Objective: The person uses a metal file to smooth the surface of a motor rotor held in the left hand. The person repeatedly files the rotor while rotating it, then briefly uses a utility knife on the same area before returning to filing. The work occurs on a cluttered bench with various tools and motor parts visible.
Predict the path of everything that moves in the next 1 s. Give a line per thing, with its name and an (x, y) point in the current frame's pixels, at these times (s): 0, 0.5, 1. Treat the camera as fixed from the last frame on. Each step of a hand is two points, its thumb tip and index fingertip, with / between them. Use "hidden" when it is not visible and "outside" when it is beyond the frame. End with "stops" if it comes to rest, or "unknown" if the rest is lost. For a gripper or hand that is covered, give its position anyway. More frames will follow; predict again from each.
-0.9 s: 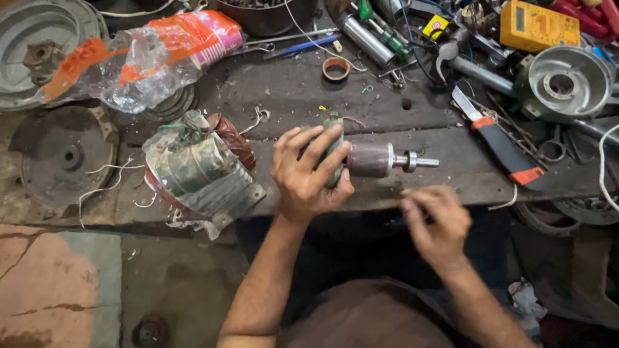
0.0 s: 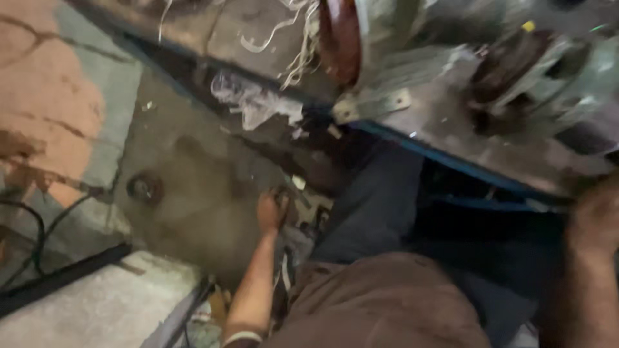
metal file: hidden (290, 194) (288, 235)
left hand: (294, 184)/(288, 174) (312, 197)/(308, 197) (305, 190)/(296, 191)

